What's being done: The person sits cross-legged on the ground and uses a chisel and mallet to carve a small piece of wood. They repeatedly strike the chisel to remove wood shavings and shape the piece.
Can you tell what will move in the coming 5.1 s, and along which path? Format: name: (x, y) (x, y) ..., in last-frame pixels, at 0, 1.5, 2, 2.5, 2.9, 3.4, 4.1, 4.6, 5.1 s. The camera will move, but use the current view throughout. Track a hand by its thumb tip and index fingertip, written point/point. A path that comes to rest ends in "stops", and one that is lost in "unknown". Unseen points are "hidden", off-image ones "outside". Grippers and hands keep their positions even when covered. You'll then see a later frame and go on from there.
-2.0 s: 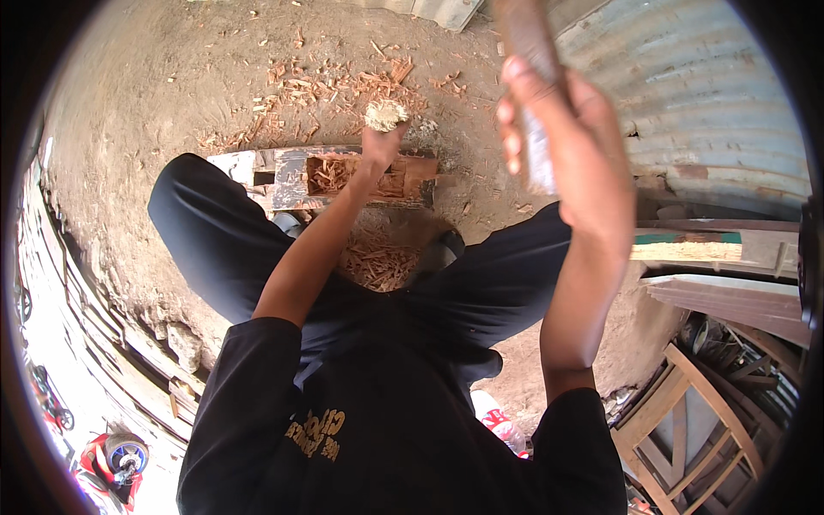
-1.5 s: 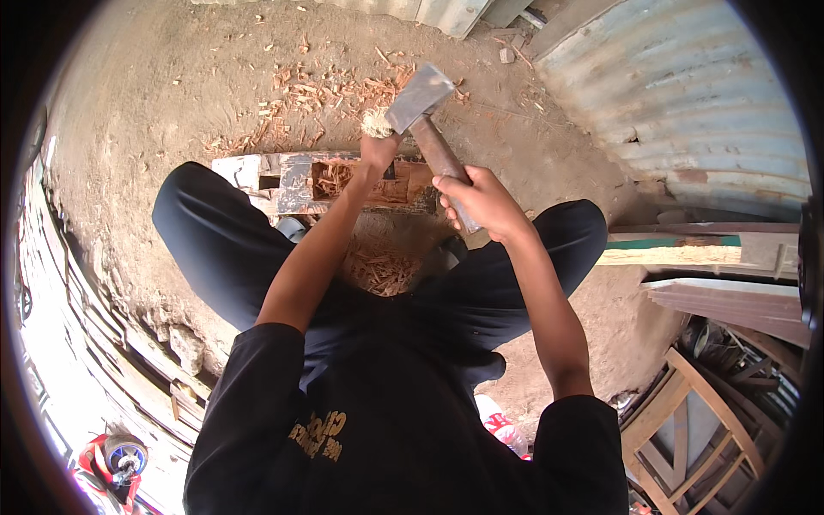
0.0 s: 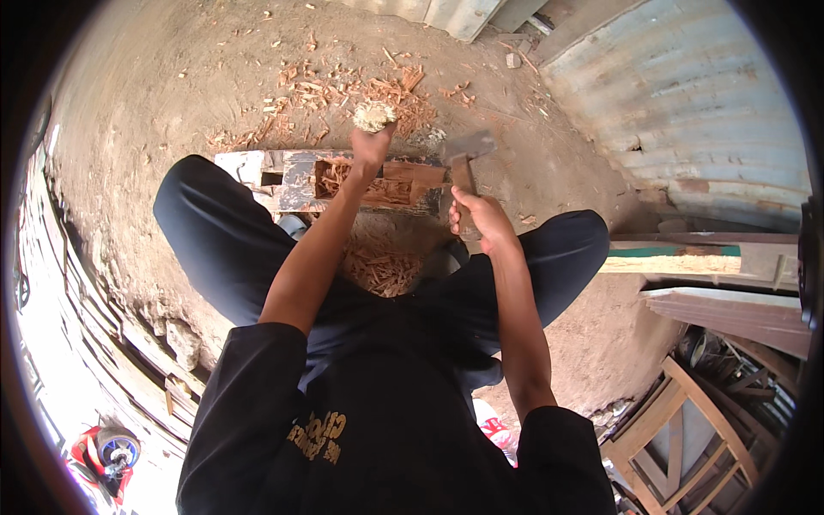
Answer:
chisel with frayed wooden handle: (373, 134) (356, 141) (350, 125) (354, 140) (342, 151) (335, 148) (350, 139) stops
hatchet-style mallet with wooden handle: (463, 178) (669, 123) (486, 205) (488, 199) (484, 197) (483, 196) (479, 195) (469, 195) (496, 91)
left hand: (395, 123)/(389, 118) (373, 117)/(365, 120) (368, 106)/(364, 114) (370, 125)/(365, 139) (356, 128)/(351, 144) (349, 124)/(338, 134) (367, 122)/(363, 133) (372, 130)/(369, 130) (373, 126)/(372, 134)
right hand: (454, 186)/(452, 198) (710, 96)/(659, 35) (472, 195)/(475, 198) (472, 190)/(473, 195) (470, 189)/(466, 194) (467, 191)/(464, 197) (462, 190)/(463, 198) (453, 198)/(454, 202) (454, 17)/(452, 39)

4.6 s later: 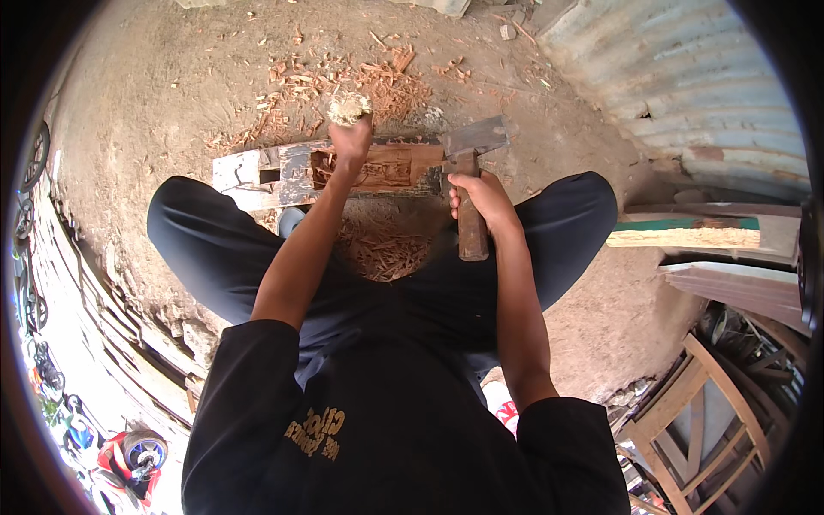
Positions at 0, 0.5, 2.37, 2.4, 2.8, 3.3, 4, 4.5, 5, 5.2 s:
hatchet-style mallet with wooden handle: (469, 173) (460, 53) (370, 121) (377, 108) (448, 5) (410, 60) (387, 54) (367, 62) outside (379, 65)
left hand: (365, 114)/(363, 114) (366, 110)/(366, 117) (367, 115)/(367, 120) (368, 112)/(368, 117) (370, 100)/(369, 118) (368, 100)/(364, 110) (377, 102)/(372, 110) stops
right hand: (451, 176)/(454, 181) outside/(407, 7) (361, 128)/(376, 140) (361, 121)/(376, 134) outside (394, 72)/(404, 80) (382, 71)/(390, 74) (370, 76)/(388, 74) outside (375, 86)/(388, 89)

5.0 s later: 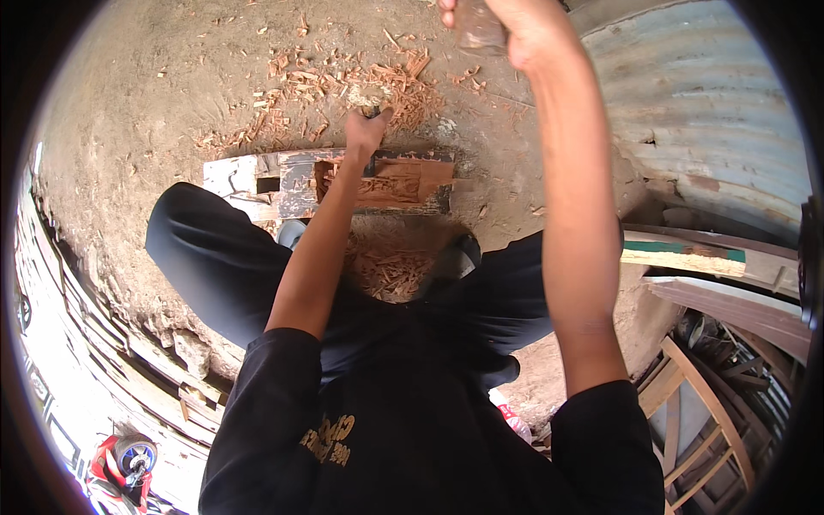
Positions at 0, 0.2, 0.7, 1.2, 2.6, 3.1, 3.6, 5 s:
chisel with frayed wooden handle: (368, 124) (367, 123) (358, 136) (365, 169) (406, 145) (405, 141) (397, 130) (407, 129)
hatchet-style mallet with wooden handle: (479, 21) (410, 80) (492, 177) (477, 185) stops
left hand: (390, 112)/(380, 121) (390, 111)/(382, 119) (379, 121)/(373, 134) (389, 158)/(379, 154) (433, 135)/(418, 132) (411, 125)/(413, 132) (409, 118)/(403, 123) (422, 116)/(420, 128)
right hand: outside (406, 105)/(416, 107) (484, 195)/(484, 200) (468, 199)/(468, 206) (469, 204)/(468, 216) stops

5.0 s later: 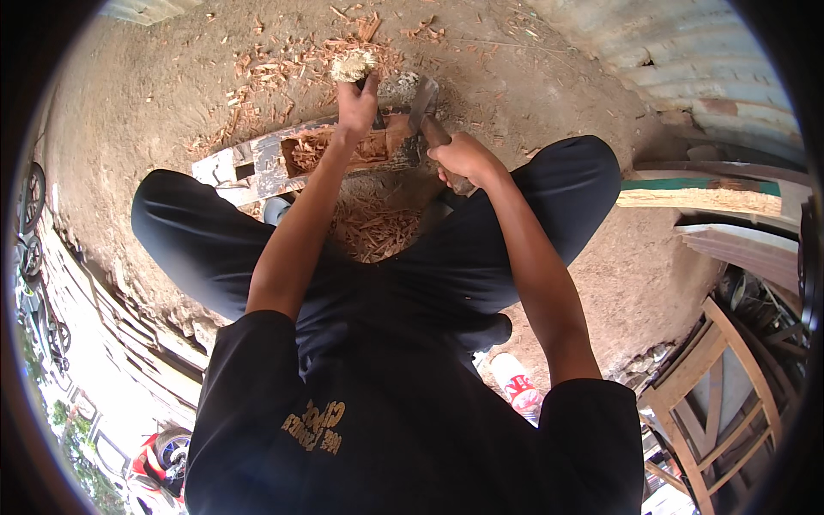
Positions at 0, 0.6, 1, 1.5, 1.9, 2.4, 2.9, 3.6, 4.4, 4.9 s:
hatchet-style mallet with wooden handle: (434, 131) (435, 131) (434, 130) (435, 130) (434, 130) (435, 131) (436, 130) outside hidden (375, 83)
left hand: (373, 75)/(376, 87) (384, 71)/(382, 72) (387, 64)/(384, 65) (386, 64)/(382, 60) (388, 69)/(383, 63) (383, 69)/(380, 65) (390, 69)/(386, 65) (389, 71)/(380, 63) (394, 80)/(385, 67) (385, 79)/(380, 64)

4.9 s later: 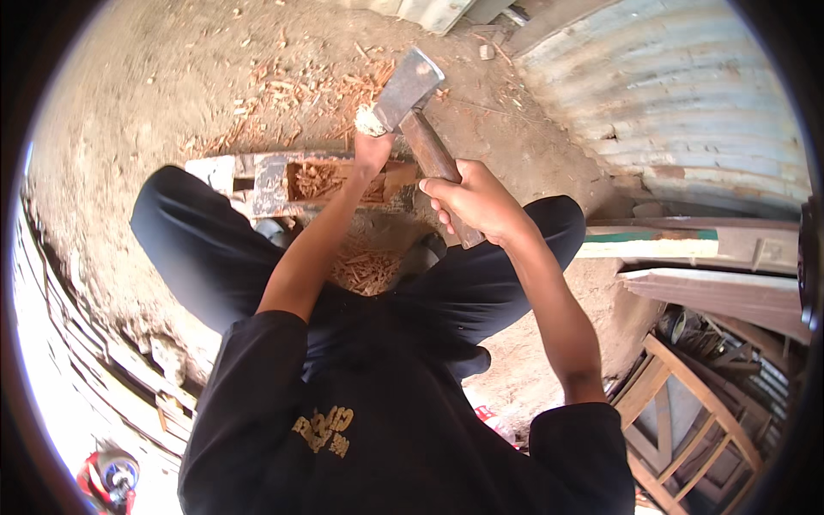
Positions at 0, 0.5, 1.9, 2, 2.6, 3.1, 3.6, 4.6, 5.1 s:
chisel with frayed wooden handle: (373, 134) (386, 139) (397, 140) (395, 140) (388, 140) (372, 130) (376, 130) (386, 140) (389, 134)
hatchet-style mallet with wooden handle: (424, 136) hidden (557, 62) (663, 54) (456, 137) (480, 163) (473, 165) (709, 165) (463, 121)
left hand: (398, 127)/(396, 112) (402, 130)/(398, 118) (409, 142)/(404, 129) (409, 139)/(404, 129) (412, 138)/(407, 126) (388, 112)/(385, 112) (397, 117)/(392, 121) (408, 131)/(398, 120) (405, 124)/(398, 112)
right hand: (426, 182)/(433, 187) outside/(501, 19) (533, 61)/(526, 83) outside (457, 175)/(460, 184) (465, 176)/(464, 186) (462, 177)/(458, 189) (729, 132)/(706, 110) (454, 168)/(462, 178)

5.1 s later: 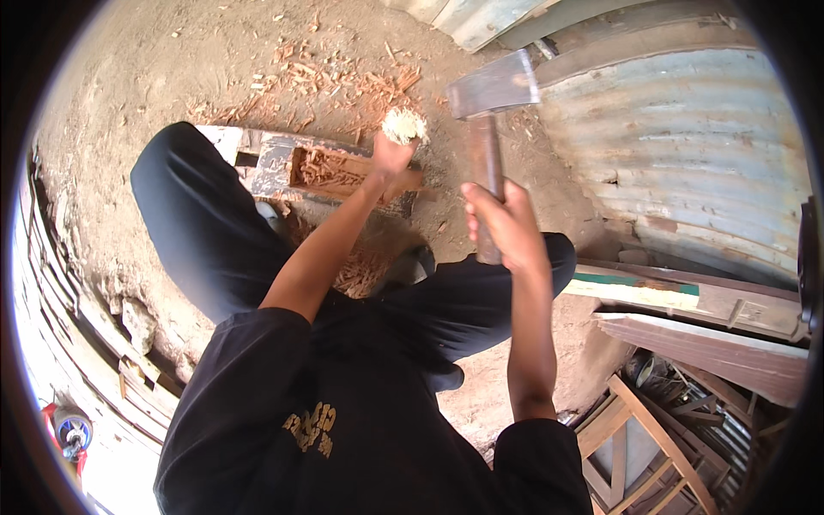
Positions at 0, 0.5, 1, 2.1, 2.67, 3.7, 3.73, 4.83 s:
chisel with frayed wooden handle: (402, 139) (408, 142) (413, 141) (356, 142) (346, 171) (394, 145) (397, 145) (401, 162)
hatchet-style mallet with wooden handle: (485, 142) (620, 117) (719, 83) (474, 205) (470, 203) stops
left hand: (420, 133)/(415, 119) (426, 136)/(421, 125) (427, 136)/(423, 126) (376, 122)/(372, 130) (365, 191)/(372, 174) (413, 144)/(408, 136) (416, 143)/(412, 136) (429, 161)/(422, 146)
right hand: (468, 185)/(473, 196) (526, 137)/(512, 144) (700, 89)/(671, 80) (455, 213)/(456, 220) (448, 214)/(448, 226) (454, 213)/(454, 218) stops

